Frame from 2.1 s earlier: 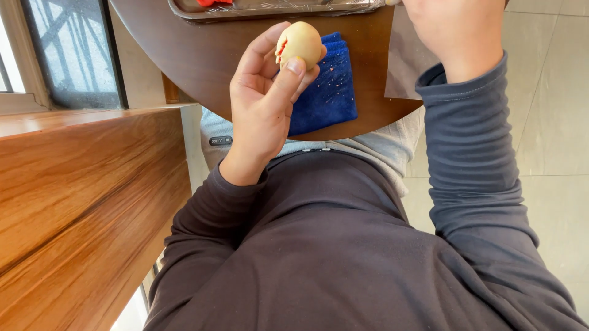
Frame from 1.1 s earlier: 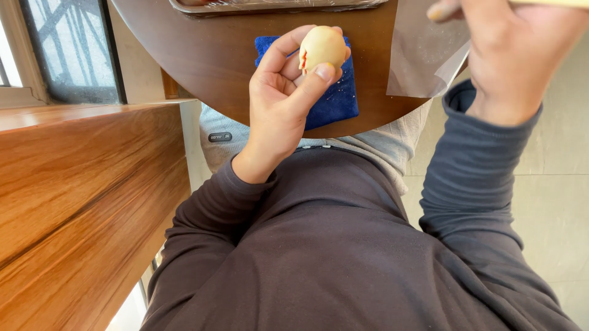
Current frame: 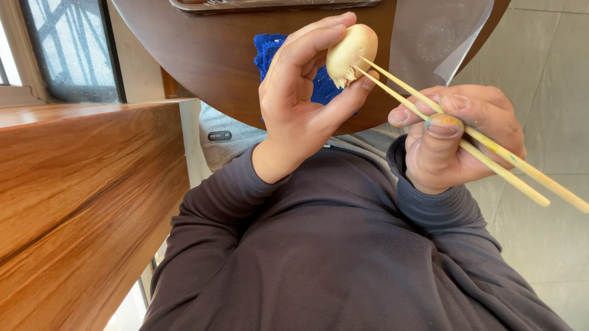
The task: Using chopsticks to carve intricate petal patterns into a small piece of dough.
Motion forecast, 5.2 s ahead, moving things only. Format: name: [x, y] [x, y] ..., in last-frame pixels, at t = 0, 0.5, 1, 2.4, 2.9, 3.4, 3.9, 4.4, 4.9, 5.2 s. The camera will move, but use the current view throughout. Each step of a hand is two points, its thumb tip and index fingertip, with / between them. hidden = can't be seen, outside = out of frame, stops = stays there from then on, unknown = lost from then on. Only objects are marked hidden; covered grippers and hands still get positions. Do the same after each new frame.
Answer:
pale dough ball with red filling: [352, 54] [354, 56] [354, 57] [355, 60] [356, 63] [357, 64] [357, 65] [356, 65] [356, 75] [359, 69]
pair of pointed bamboo chopsticks: [463, 134] [463, 138] [460, 139] [466, 144] [466, 146] [471, 148] [468, 148] [468, 148] [490, 126] [490, 115]
left hand: [373, 76]/[341, 35] [374, 79]/[343, 36] [374, 82]/[343, 38] [377, 82]/[342, 42] [376, 87]/[343, 45] [378, 84]/[344, 45] [377, 86]/[345, 46] [378, 87]/[342, 48] [371, 100]/[343, 52] [374, 91]/[347, 47]
right hand: [449, 124]/[455, 104] [447, 128]/[455, 108] [443, 128]/[447, 110] [446, 132]/[453, 116] [446, 131]/[453, 118] [459, 140]/[466, 121] [452, 135]/[457, 119] [452, 138]/[456, 121] [399, 93]/[407, 91] [409, 79]/[415, 81]

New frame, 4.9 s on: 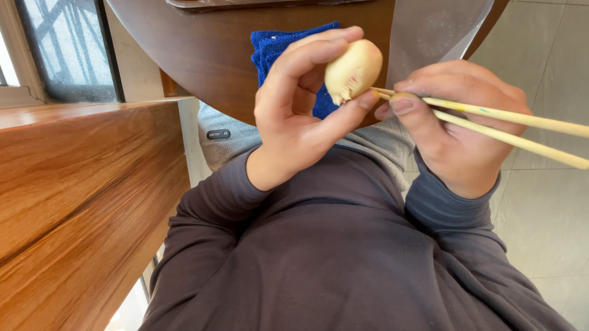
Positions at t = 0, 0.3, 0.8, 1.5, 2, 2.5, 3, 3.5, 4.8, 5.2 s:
pale dough ball with red filling: [354, 70] [357, 63] [341, 46] [336, 46] [336, 47] [336, 49] [337, 51] [337, 53] [340, 58] [341, 61]
pair of pointed bamboo chopsticks: [493, 121] [493, 110] [496, 90] [479, 104] [474, 111] [473, 115] [475, 116] [474, 115] [479, 123] [482, 120]
left hand: [371, 95]/[341, 47] [373, 86]/[345, 41] [364, 62]/[328, 31] [365, 60]/[319, 41] [365, 61]/[318, 42] [366, 63]/[317, 45] [366, 64]/[318, 48] [366, 68]/[317, 51] [370, 74]/[319, 57] [370, 77]/[321, 62]
right hand: [400, 88]/[408, 85] [409, 74]/[416, 75] [472, 63]/[461, 64] [456, 75]/[442, 76] [445, 80]/[433, 81] [440, 85]/[434, 79] [438, 83]/[436, 78] [441, 78]/[430, 83] [450, 91]/[443, 84] [454, 88]/[443, 86]

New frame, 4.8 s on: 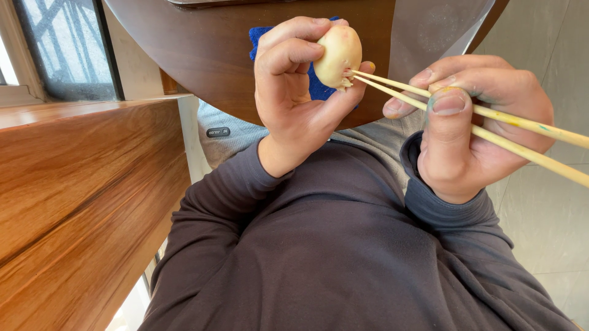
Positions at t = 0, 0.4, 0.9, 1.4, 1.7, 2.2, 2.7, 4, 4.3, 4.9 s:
pale dough ball with red filling: [339, 56] [340, 59] [340, 61] [340, 61] [340, 60] [338, 58] [337, 56] [305, 38] [281, 39] [277, 41]
pair of pointed bamboo chopsticks: [479, 121] [482, 119] [483, 123] [482, 124] [482, 126] [482, 127] [487, 126] [490, 40] [432, 29] [419, 18]
left hand: [368, 72]/[317, 55] [369, 75]/[319, 60] [370, 76]/[321, 60] [369, 75]/[320, 58] [369, 73]/[320, 59] [367, 73]/[318, 57] [367, 71]/[316, 49] [309, 49]/[296, 14] [279, 45]/[279, 18] [277, 49]/[271, 24]
right hand: [449, 89]/[443, 83] [454, 86]/[443, 84] [456, 85]/[437, 99] [456, 83]/[427, 107] [458, 84]/[425, 110] [457, 88]/[446, 97] [469, 91]/[456, 103] [478, 19]/[467, 27] [409, 16]/[399, 24] [382, 10]/[381, 21]

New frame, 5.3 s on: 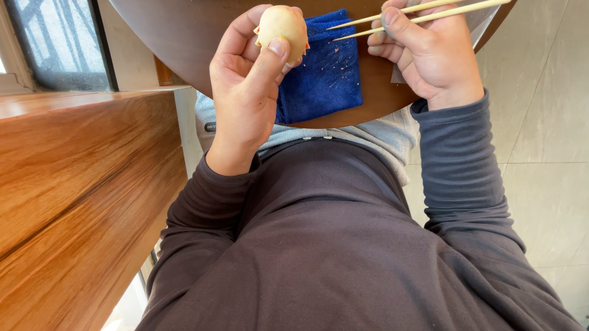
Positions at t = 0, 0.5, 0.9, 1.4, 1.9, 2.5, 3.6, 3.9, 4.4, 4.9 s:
pale dough ball with red filling: [282, 33] [285, 31] [288, 30] [292, 32] [292, 35] [293, 34] [359, 43] [361, 38] [364, 47] [365, 49]
pair of pointed bamboo chopsticks: [423, 13] [438, 12] [420, 14] [404, 22] [416, 20] [441, 16] [478, 137] [459, 137] stops
left hand: [283, 41]/[276, 13] [287, 43]/[277, 15] [290, 44]/[277, 15] [296, 47]/[277, 19] [297, 50]/[278, 22] [298, 49]/[279, 20] [381, 51]/[351, 16] [382, 45]/[356, 7] [383, 53]/[363, 12] [381, 54]/[365, 16]
right hand: [387, 12]/[386, 13] [405, 6]/[407, 11] [393, 6]/[394, 14] [384, 6]/[387, 14] [396, 10]/[398, 16] [406, 15]/[408, 14] [468, 121]/[486, 113] [452, 128]/[474, 118] [447, 124]/[467, 117] [444, 123]/[464, 115]

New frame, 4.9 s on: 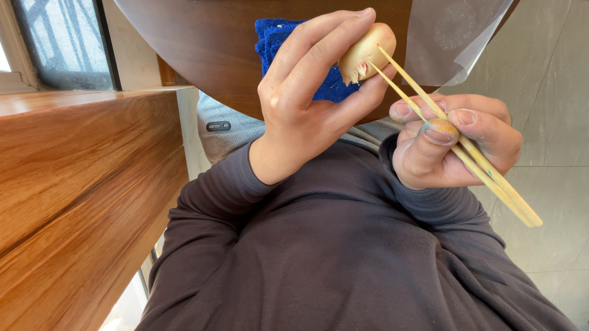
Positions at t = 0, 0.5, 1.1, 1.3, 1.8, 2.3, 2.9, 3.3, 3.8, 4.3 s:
pale dough ball with red filling: [367, 52] [367, 53] [367, 53] [367, 54] [368, 54] [368, 55] [367, 57] [367, 57] [357, 53] [273, 26]
pair of pointed bamboo chopsticks: [456, 140] [453, 142] [459, 146] [459, 144] [456, 144] [457, 144] [459, 146] [457, 146] [487, 133] [417, 19]
left hand: [383, 57]/[367, 20] [380, 58]/[364, 21] [386, 59]/[364, 20] [388, 60]/[364, 22] [382, 59]/[365, 23] [380, 61]/[365, 24] [385, 63]/[362, 27] [381, 63]/[362, 28] [375, 59]/[347, 21] [285, 38]/[265, 5]
right hand: [445, 125]/[465, 118] [441, 126]/[460, 118] [452, 132]/[472, 127] [450, 130]/[469, 125] [445, 128]/[463, 121] [445, 127]/[463, 120] [449, 133]/[468, 125] [446, 129]/[465, 122] [481, 117]/[489, 108] [386, 14]/[393, 21]

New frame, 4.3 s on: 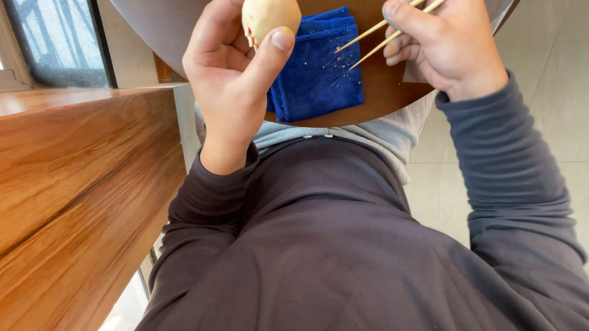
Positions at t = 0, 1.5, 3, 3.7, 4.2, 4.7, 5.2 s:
pale dough ball with red filling: [271, 18] [279, 14] [347, 9] [354, 2] [347, 15] [355, 23] [357, 27]
pair of pointed bamboo chopsticks: [419, 11] outside [531, 88] [511, 87] [516, 57] [512, 59] [507, 59]
left hand: [284, 30]/outside [287, 27]/outside [374, 19]/outside [365, 8]/outside [345, 14]/outside [357, 36]/[348, 3] [358, 38]/outside
right hand: [387, 6]/[394, 13] outside/[430, 1] [548, 51]/[509, 71] [503, 44]/[454, 60] [531, 21]/[504, 30] [529, 31]/[496, 35] [524, 28]/[495, 30]

